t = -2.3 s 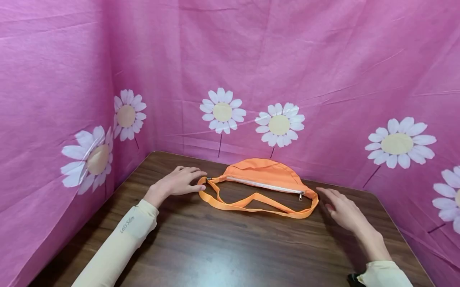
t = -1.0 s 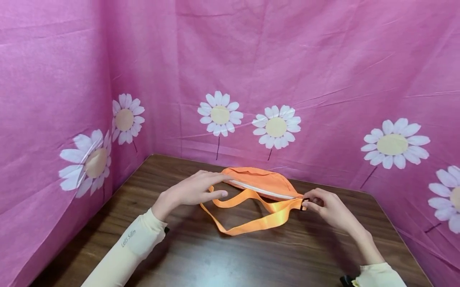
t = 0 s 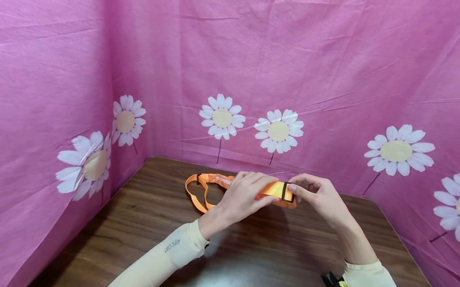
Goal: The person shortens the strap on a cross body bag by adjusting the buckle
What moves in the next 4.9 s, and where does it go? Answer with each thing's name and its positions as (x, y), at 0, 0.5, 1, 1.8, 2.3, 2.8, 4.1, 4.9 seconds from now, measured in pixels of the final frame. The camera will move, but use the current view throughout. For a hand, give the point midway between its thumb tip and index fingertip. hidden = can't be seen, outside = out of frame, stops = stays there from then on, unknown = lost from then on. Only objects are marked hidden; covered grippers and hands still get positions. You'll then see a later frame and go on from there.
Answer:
orange cross body bag: (273, 191) (267, 190) (267, 196) (265, 202) (268, 202) (271, 201) (272, 207) (273, 208)
right hand: (295, 188) (286, 190) (289, 188) (287, 193) (286, 190) (291, 189) (288, 191) (292, 190)

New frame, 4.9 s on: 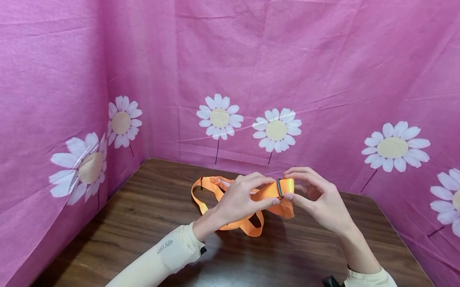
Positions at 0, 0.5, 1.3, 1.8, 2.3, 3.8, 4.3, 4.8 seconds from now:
orange cross body bag: (275, 207) (277, 207) (277, 209) (277, 211) (277, 211) (277, 212) (273, 202) (269, 194)
left hand: (283, 194) (282, 193) (281, 196) (281, 197) (282, 198) (280, 198) (275, 190) (268, 176)
right hand: (293, 189) (302, 179) (309, 182) (306, 180) (306, 185) (308, 188) (331, 174) (322, 166)

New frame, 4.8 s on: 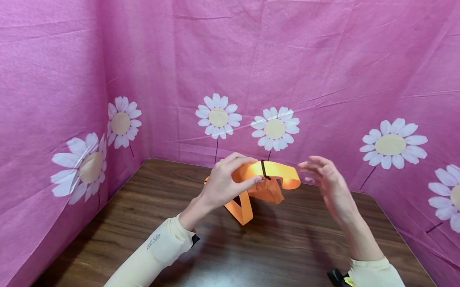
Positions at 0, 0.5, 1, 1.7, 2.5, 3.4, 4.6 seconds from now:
orange cross body bag: (266, 191) (267, 200) (281, 196) (305, 201) (301, 202) (294, 238) (294, 237)
left hand: (265, 173) (270, 180) (267, 182) (250, 166) (245, 162) (273, 189) (274, 187)
right hand: (319, 163) (279, 184) (307, 173) (356, 157) (342, 161) (282, 191) (287, 188)

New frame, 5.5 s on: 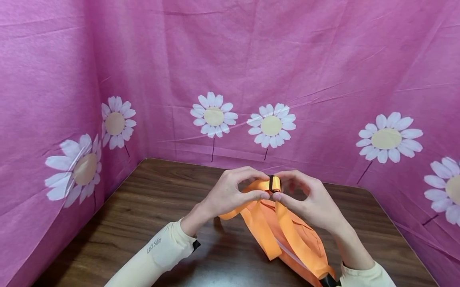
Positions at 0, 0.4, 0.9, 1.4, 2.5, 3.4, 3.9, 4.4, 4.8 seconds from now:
left hand: (273, 191) (273, 184) (267, 187) (269, 189) (267, 192) (270, 188) (264, 192) (268, 193) (264, 188)

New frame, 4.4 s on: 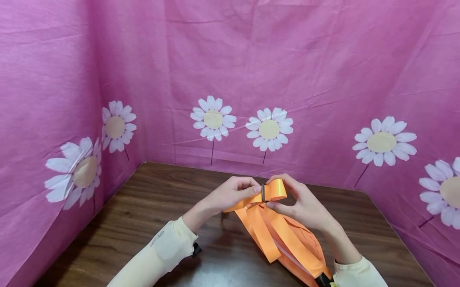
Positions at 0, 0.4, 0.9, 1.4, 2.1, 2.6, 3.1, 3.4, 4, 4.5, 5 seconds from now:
orange cross body bag: (289, 241) (289, 240) (289, 240) (288, 241) (285, 238) (283, 233) (274, 222) (266, 215) (272, 202) (276, 210) (272, 214)
left hand: (266, 194) (262, 190) (266, 189) (271, 193) (264, 180) (245, 164) (225, 151) (219, 150) (231, 158) (250, 173) (255, 181)
right hand: (274, 197) (279, 193) (273, 195) (272, 194) (279, 192) (295, 187) (290, 210) (295, 234) (311, 205) (280, 190) (259, 184)

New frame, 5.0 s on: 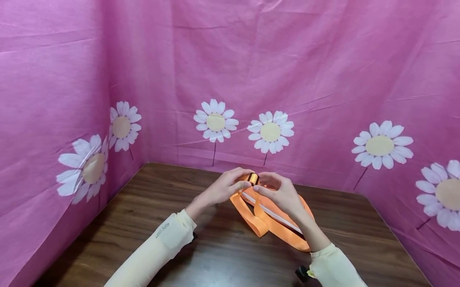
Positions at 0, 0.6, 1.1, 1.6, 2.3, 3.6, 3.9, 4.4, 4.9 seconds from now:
right hand: (261, 183) (270, 181) (268, 182) (265, 184) (268, 182) (268, 182) (265, 185) stops

